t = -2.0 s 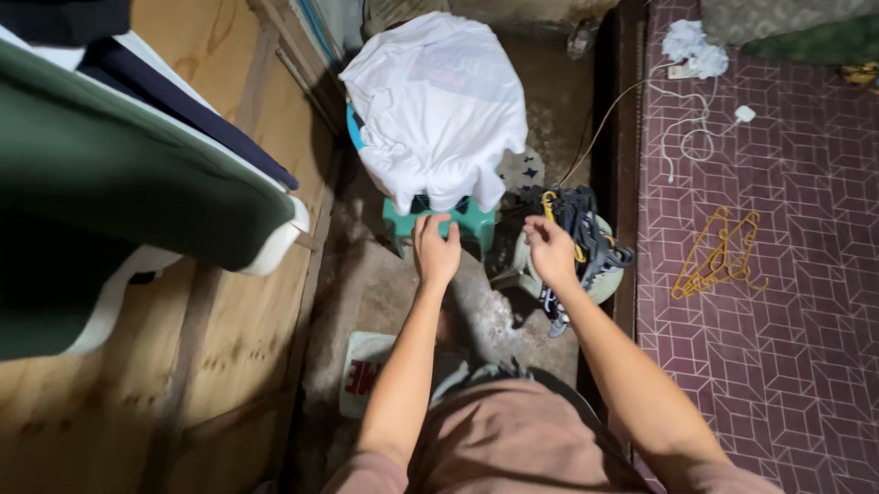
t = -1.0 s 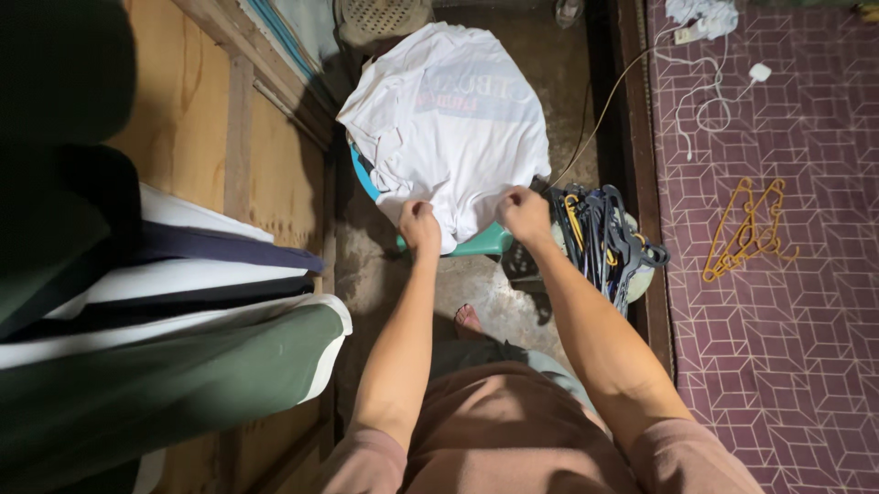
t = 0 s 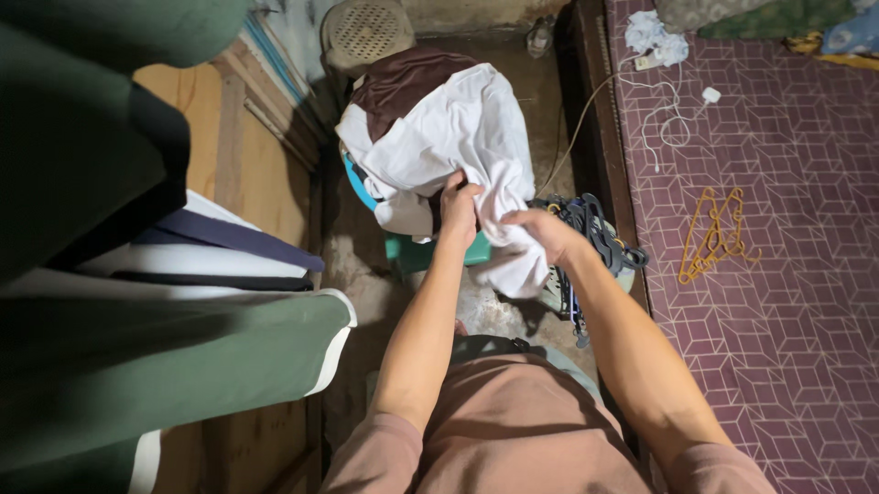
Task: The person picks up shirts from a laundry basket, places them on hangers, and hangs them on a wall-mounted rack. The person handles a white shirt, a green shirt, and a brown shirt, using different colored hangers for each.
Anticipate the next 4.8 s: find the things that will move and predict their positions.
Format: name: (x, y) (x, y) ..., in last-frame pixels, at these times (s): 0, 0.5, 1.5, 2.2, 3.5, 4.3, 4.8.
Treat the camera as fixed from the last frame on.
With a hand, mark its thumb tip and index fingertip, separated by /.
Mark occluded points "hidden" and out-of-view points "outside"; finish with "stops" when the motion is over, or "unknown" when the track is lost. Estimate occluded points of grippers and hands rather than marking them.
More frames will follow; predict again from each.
white t-shirt: (474, 158) (526, 207) (572, 279) (566, 267) (559, 259) (501, 328) (492, 320)
black plastic hanger: hidden hidden hidden (566, 236) (577, 254) (578, 257) (563, 263)
left hand: (477, 187)/(476, 167) (543, 249)/(551, 254) (528, 244)/(527, 250) (520, 247)/(515, 252) (531, 252)/(526, 250) (466, 296)/(475, 297) (486, 299)/(495, 298)
right hand: (506, 218)/(489, 220) (557, 210)/(536, 209) (598, 262)/(578, 269) (585, 274)/(585, 274) (575, 288)/(576, 288) (547, 305)/(545, 318) (540, 317)/(541, 310)

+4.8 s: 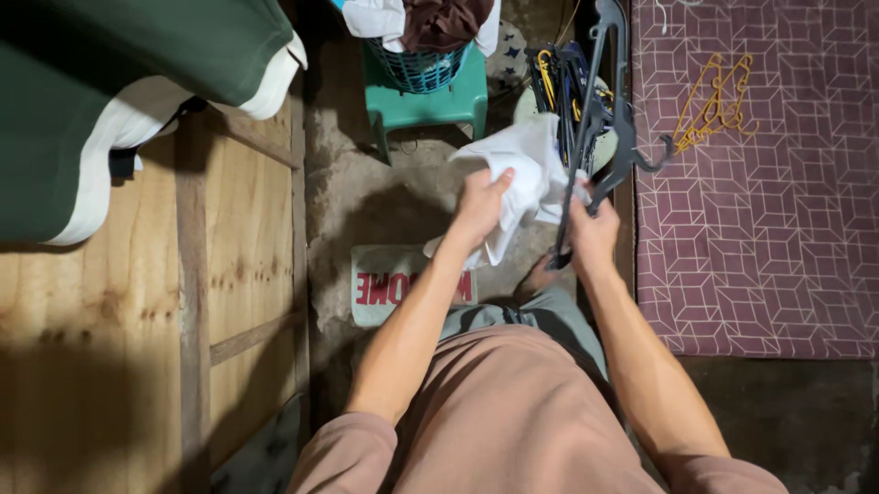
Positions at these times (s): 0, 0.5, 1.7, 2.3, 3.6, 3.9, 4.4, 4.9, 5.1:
white t-shirt: (525, 178) (522, 187) (514, 176) (502, 188) (462, 130) (489, 161) (461, 172) (458, 162) (464, 158)
black plastic hanger: (604, 130) (597, 116) (598, 87) (573, 90) (647, 76) (509, 103) (539, 52) (566, 75) (533, 99)
left hand: (510, 173)/(519, 174) (522, 193)/(517, 168) (476, 158)/(469, 155) (477, 166)/(472, 167) (424, 84)/(423, 67) (499, 106)/(508, 97) (386, 138)/(387, 128) (426, 166)/(452, 146) (407, 147)/(417, 124)
right hand: (569, 196)/(571, 188) (556, 163)/(555, 187) (561, 168)/(566, 176) (566, 166)/(566, 168) (583, 175)/(592, 169) (504, 150)/(512, 144) (533, 131)/(543, 129) (564, 124)/(562, 128) (530, 160)/(532, 155)

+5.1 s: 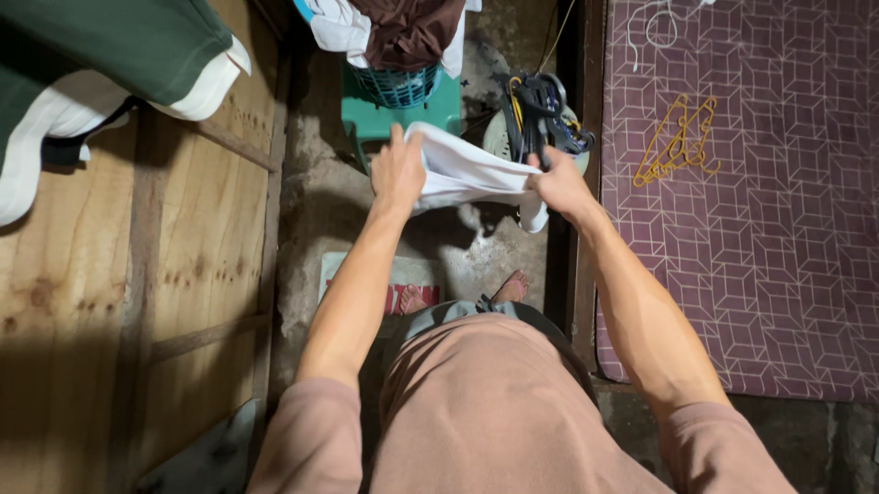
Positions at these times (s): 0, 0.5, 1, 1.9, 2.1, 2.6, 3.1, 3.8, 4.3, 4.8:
white t-shirt: (467, 173) (502, 177) (499, 185) (487, 204) (481, 199) (434, 150) (460, 125) (472, 201) (502, 173) (490, 212)
black plastic hanger: (537, 121) (607, 79) (592, 85) (552, 152) (557, 145) (515, 170) (540, 153) (533, 124) (544, 161) (556, 155)
left hand: (411, 159)/(423, 138) (437, 213)/(467, 159) (440, 210)/(456, 156) (443, 148)/(452, 151) (455, 137)/(457, 139) (446, 91)/(445, 85) (529, 149)/(524, 116) (483, 148)/(474, 139) (500, 178)/(504, 169) (489, 178)/(492, 155)
right hand: (531, 179)/(533, 174) (576, 130)/(581, 131) (568, 139)/(571, 140) (536, 210)/(538, 207) (557, 186)/(550, 185) (547, 203)/(540, 212) (557, 175)/(550, 194) (570, 181)/(582, 168) (537, 171)/(535, 153) (516, 213)/(499, 209)

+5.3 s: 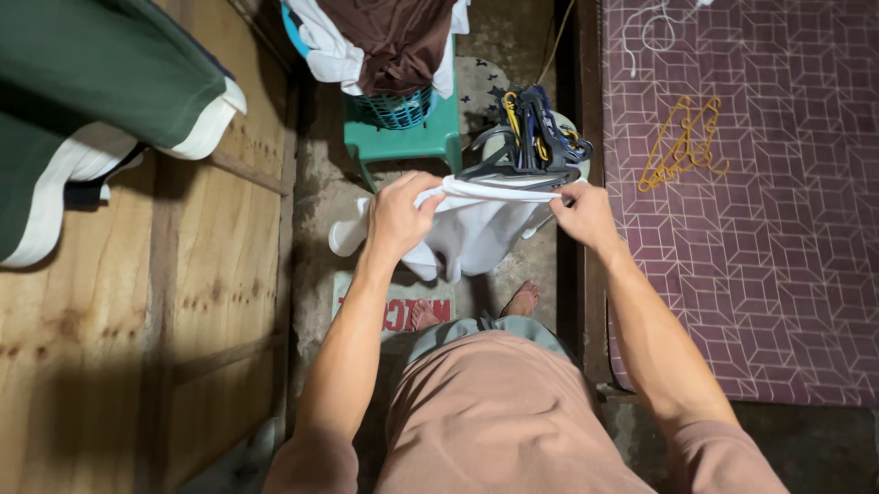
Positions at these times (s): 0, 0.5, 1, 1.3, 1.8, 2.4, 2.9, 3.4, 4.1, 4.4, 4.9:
white t-shirt: (474, 222) (493, 205) (498, 206) (500, 208) (486, 205) (485, 210) (484, 215) (507, 210) (514, 220) (513, 223) (504, 220)
black plastic hanger: (511, 173) (512, 171) (515, 168) (507, 171) (484, 173) (487, 166) (499, 168) (524, 164) (535, 186) (538, 181) (509, 170)
left hand: (442, 196)/(440, 183) (442, 199)/(438, 187) (460, 192)/(457, 185) (451, 196)/(449, 185) (428, 187)/(424, 175) (441, 192)/(436, 186) (449, 188)/(446, 181) (453, 181)/(445, 162) (462, 179)/(461, 177) (466, 184)/(466, 175) (462, 180)/(452, 170)
right hand: (554, 200)/(556, 191) (582, 178)/(582, 177) (535, 218)/(544, 217) (549, 209)/(546, 184) (571, 169)/(564, 165) (521, 195)/(516, 153) (546, 185)/(546, 164) (566, 185)/(568, 170) (582, 202)/(586, 191) (583, 202)/(586, 186) (584, 195)/(592, 178)

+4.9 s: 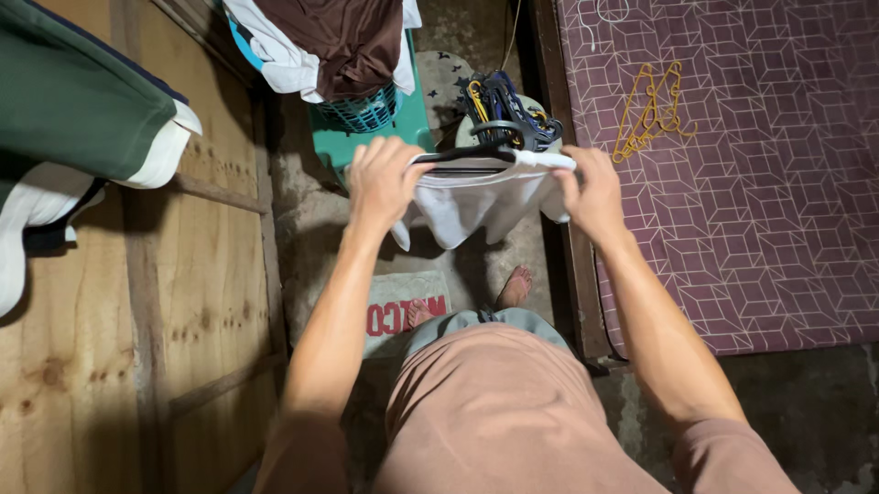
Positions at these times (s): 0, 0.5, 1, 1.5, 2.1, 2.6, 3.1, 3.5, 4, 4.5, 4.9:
white t-shirt: (478, 203) (487, 202) (458, 184) (502, 172) (502, 186) (509, 190) (497, 180) (492, 182) (460, 140) (378, 151) (346, 218)
black plastic hanger: (478, 152) (455, 158) (465, 131) (529, 117) (545, 129) (532, 129) (508, 120) (502, 123) (506, 84) (400, 99) (301, 137)
left hand: (432, 166)/(421, 157) (406, 171)/(400, 155) (396, 148)/(347, 117) (410, 132)/(409, 110) (440, 135)/(439, 124) (449, 151)/(450, 139) (421, 135)/(415, 129) (427, 128)/(416, 106) (495, 161)/(483, 149) (414, 150)/(403, 144) (200, 223)/(145, 210)
right hand: (555, 171)/(561, 154) (573, 186)/(576, 162) (531, 164)/(530, 158) (592, 149)/(596, 138) (607, 154)/(605, 144) (590, 156)/(597, 144) (588, 166)/(597, 144) (563, 162)/(570, 153) (537, 165)/(541, 163) (468, 172)/(473, 164) (411, 136)/(416, 121)

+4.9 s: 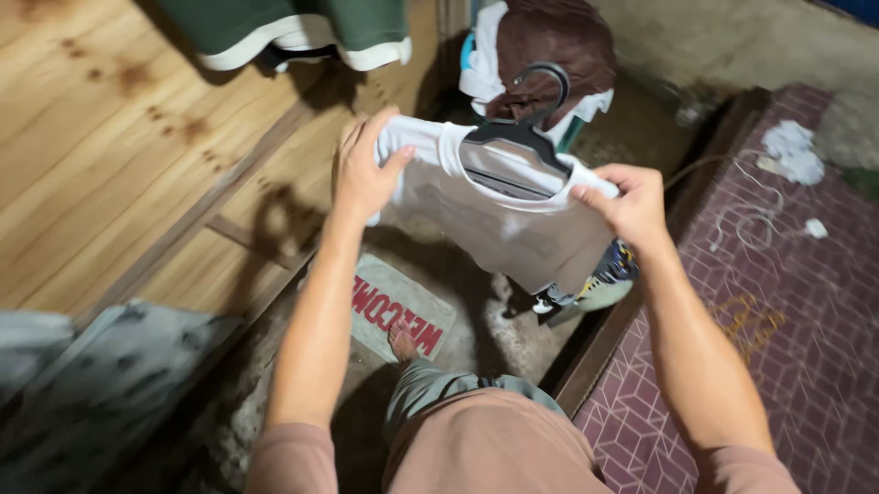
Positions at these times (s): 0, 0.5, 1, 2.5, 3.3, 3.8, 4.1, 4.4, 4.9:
white t-shirt: (494, 213) (401, 183) (522, 127) (506, 212) (494, 210) (474, 220) (417, 180) (387, 137) outside
black plastic hanger: (514, 140) (471, 93) (675, 14) (631, 150) (601, 134) (481, 143) (391, 80) (334, 7) outside
left hand: (404, 144)/(382, 110) (355, 172)/(325, 147) (356, 221)/(360, 218) (342, 168)/(355, 173) (309, 244)/(301, 239) (418, 159)/(417, 146) (329, 113)/(318, 104) (270, 51)/(257, 33) outside
right hand: (576, 191)/(583, 185) (477, 111)/(508, 110) (657, 55)/(654, 61) (621, 172)/(631, 182) (591, 155)/(602, 159) (500, 159)/(533, 158) (511, 102)/(516, 72) (472, 44)/(490, 38) outside

